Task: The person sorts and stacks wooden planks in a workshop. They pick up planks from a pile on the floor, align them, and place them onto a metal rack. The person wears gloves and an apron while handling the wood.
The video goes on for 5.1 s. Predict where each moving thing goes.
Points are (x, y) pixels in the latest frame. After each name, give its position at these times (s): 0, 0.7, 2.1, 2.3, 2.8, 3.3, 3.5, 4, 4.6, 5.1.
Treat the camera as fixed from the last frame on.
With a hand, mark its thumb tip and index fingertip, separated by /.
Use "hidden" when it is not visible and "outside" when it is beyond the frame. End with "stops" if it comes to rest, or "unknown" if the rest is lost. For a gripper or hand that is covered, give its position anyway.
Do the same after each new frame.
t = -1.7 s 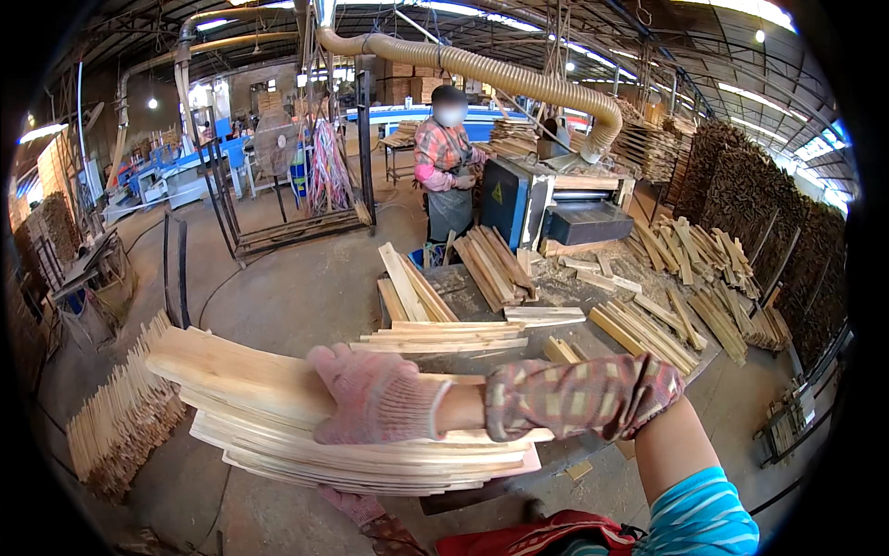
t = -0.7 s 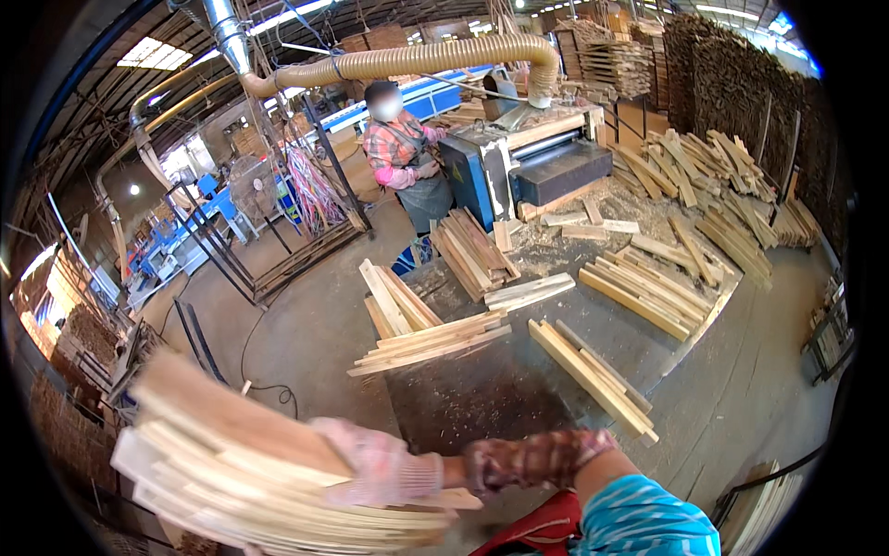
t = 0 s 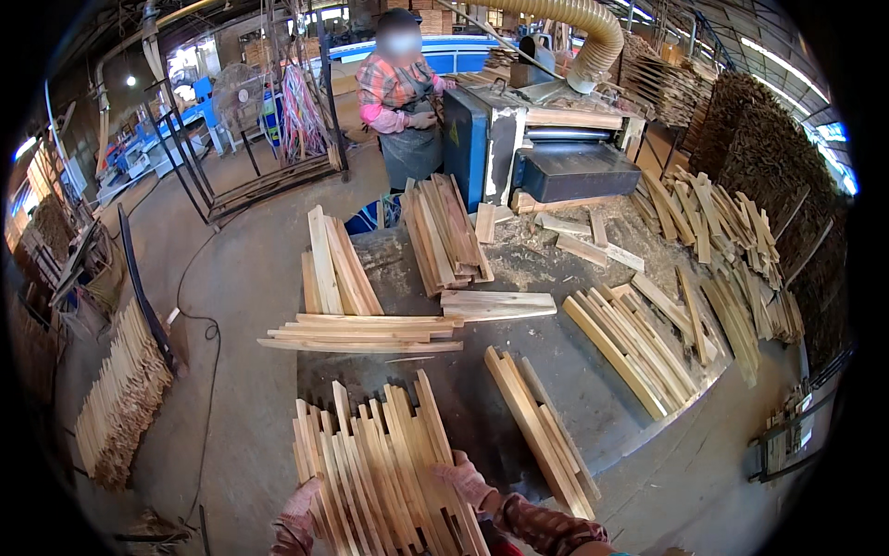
large bundle of wooden planks: (382, 473) (384, 472) (389, 469) (382, 468) (385, 466) (408, 478) (408, 478) (408, 478) (382, 471) (380, 474)
left hand: (311, 480)/(320, 477) (305, 495)/(313, 494) (324, 483)/(309, 483) (324, 484)/(305, 487) (328, 484)/(304, 485) (394, 212)/(314, 151) (550, 191)/(543, 182) (489, 303)/(473, 261) (326, 513)/(309, 508) (330, 515)/(317, 515)
right hand: (426, 467)/(438, 454) (452, 481)/(461, 462) (463, 457)/(456, 445) (425, 255)/(425, 225) (444, 262)/(450, 249) (691, 212)/(728, 175) (677, 243)/(697, 225) (540, 316)/(535, 287) (459, 510)/(474, 489) (487, 284)/(487, 224)

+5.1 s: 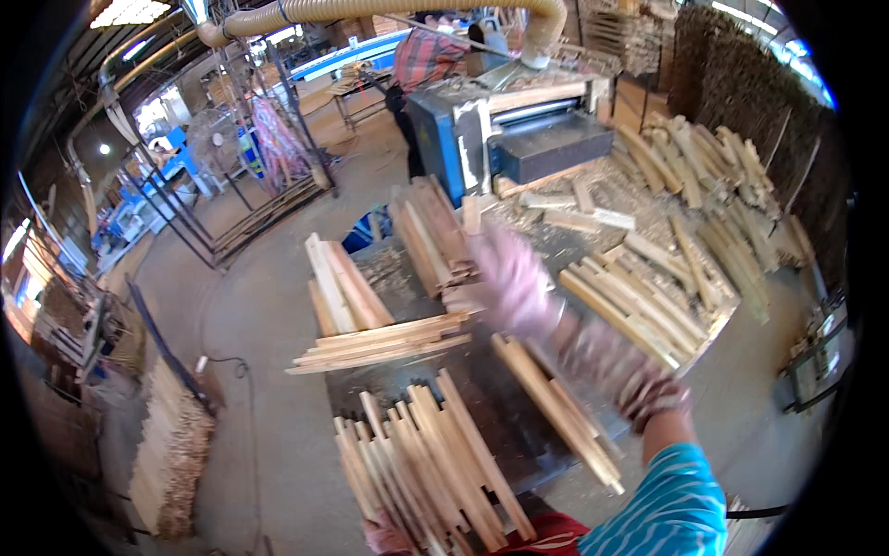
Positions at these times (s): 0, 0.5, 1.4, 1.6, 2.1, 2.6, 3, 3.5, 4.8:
left hand: (384, 511)/(372, 513) (389, 507)/(373, 512) (386, 509)/(367, 508) (382, 509)/(373, 510) (348, 459)/(323, 450) (484, 388)/(470, 376) (499, 430)/(496, 423) (505, 428)/(503, 426) (573, 341)/(574, 345)
right hand: (483, 285)/(472, 232) (460, 360)/(452, 330) (483, 485)/(504, 458) (484, 486)/(502, 459) (520, 395)/(541, 358) (538, 378)/(545, 359) (506, 443)/(516, 425) (507, 446)/(511, 428) (597, 347)/(596, 342)

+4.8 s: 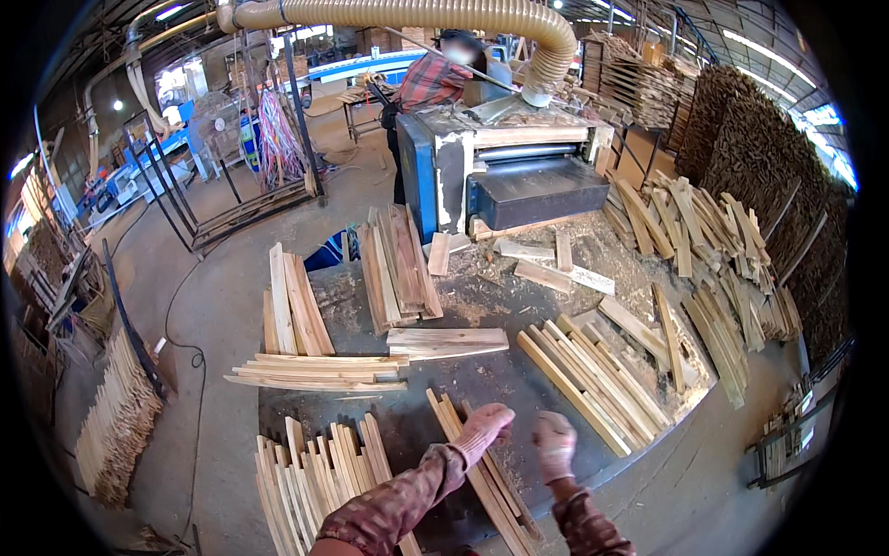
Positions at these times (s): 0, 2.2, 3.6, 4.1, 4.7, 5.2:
large bundle of wooden planks: (322, 484) (337, 486) (333, 508) (324, 499) (462, 459) (758, 465)
left hand: (510, 412)/(512, 416) (288, 529)/(296, 522) (268, 513)/(268, 520) (262, 505)/(269, 504) (528, 539)/(520, 523) (710, 523)/(696, 516)
right hand: (539, 421)/(539, 415) (387, 530)/(418, 510) (362, 552)/(393, 540) outside/(390, 551) outside unknown

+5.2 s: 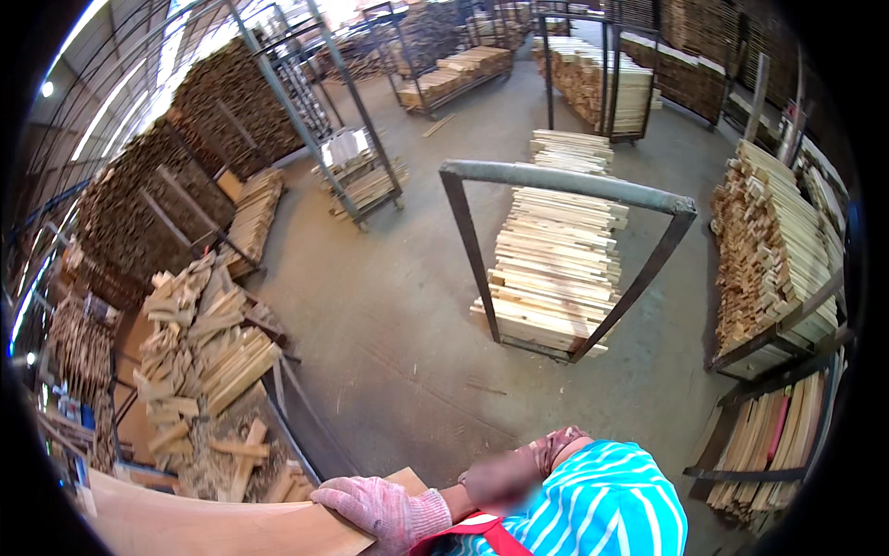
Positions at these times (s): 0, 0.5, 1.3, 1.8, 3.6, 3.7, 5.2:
large bundle of wooden planks: (236, 525) (228, 339) (323, 130) (384, 70) (569, 26) (573, 28) hidden
left hand: (339, 457)/(346, 452) (298, 318)/(309, 321) (344, 148)/(348, 159) (391, 87)/(393, 96) (548, 19)/(550, 25) (553, 21)/(555, 27) (583, 55)/(587, 58)
right hand: (350, 550)/(317, 499) (280, 343)/(275, 286) (372, 124)/(384, 99) (424, 68)/(435, 50) (566, 28)/(576, 33) (570, 29)/(579, 35) (577, 80)/(576, 85)

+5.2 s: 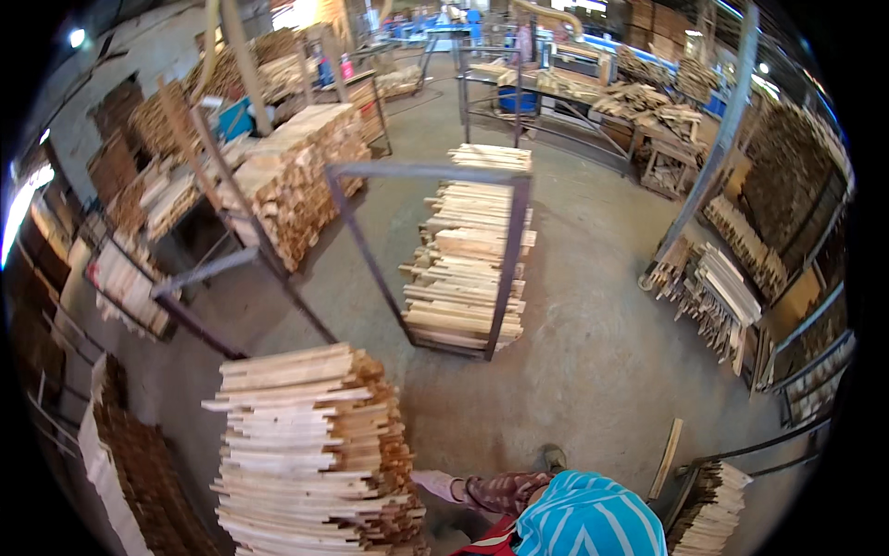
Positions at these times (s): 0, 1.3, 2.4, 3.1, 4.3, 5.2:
long pale wooden plank: hidden hidden hidden hidden (539, 74) (594, 101)
short pale wooden plank: hidden hidden hidden hidden (536, 85) (600, 101)
left hand: (358, 541)/(350, 537) (592, 199)/(585, 201) (529, 135)/(527, 137) (527, 96)/(525, 98) (534, 82)/(533, 85) (587, 105)/(588, 107)
right hand: (412, 475)/(416, 480) (631, 310)/(634, 310) (590, 163)/(587, 164) (570, 97)/(573, 102) (553, 87)/(557, 88) (593, 99)/(602, 104)

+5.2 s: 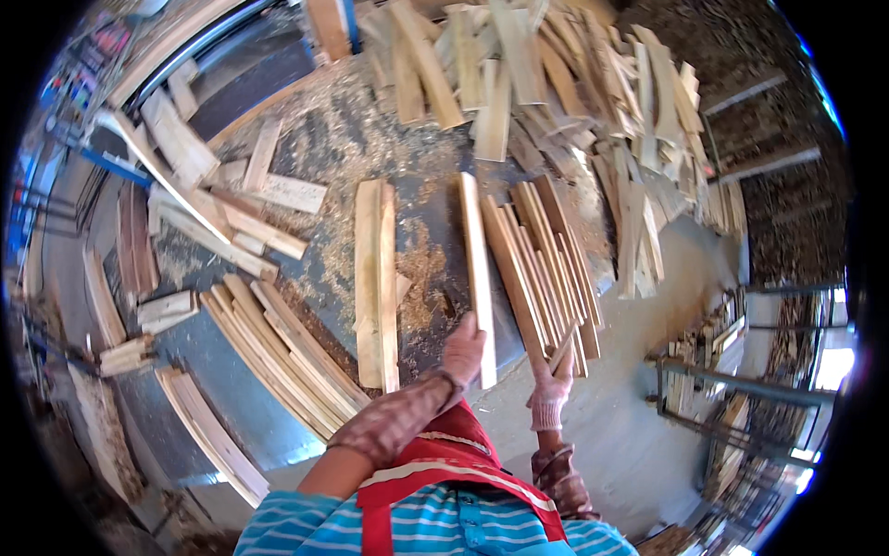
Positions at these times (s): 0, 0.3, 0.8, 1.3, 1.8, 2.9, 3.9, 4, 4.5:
small bundle of wooden planks: (282, 354) (282, 354) (282, 354) (299, 347) (288, 387) (272, 543) outside outside outside
long pale wooden plank: (478, 278) (502, 265) (499, 259) (499, 259) (499, 259) hidden hidden hidden hidden
short pale wooden plank: (563, 347) (563, 316) (372, 319) (342, 332) (327, 381) (314, 527) outside outside outside
left hand: (482, 331)/(478, 318) (513, 330)/(504, 309) (290, 387)/(267, 393) (313, 384)/(292, 381) (307, 427)/(290, 419) (311, 543)/(310, 529) outside outside outside
right hand: (535, 356)/(562, 335) (539, 334)/(553, 315) (366, 339)/(367, 305) (330, 349)/(340, 321) (320, 397)/(331, 361) (339, 551)/(291, 540) outside outside outside

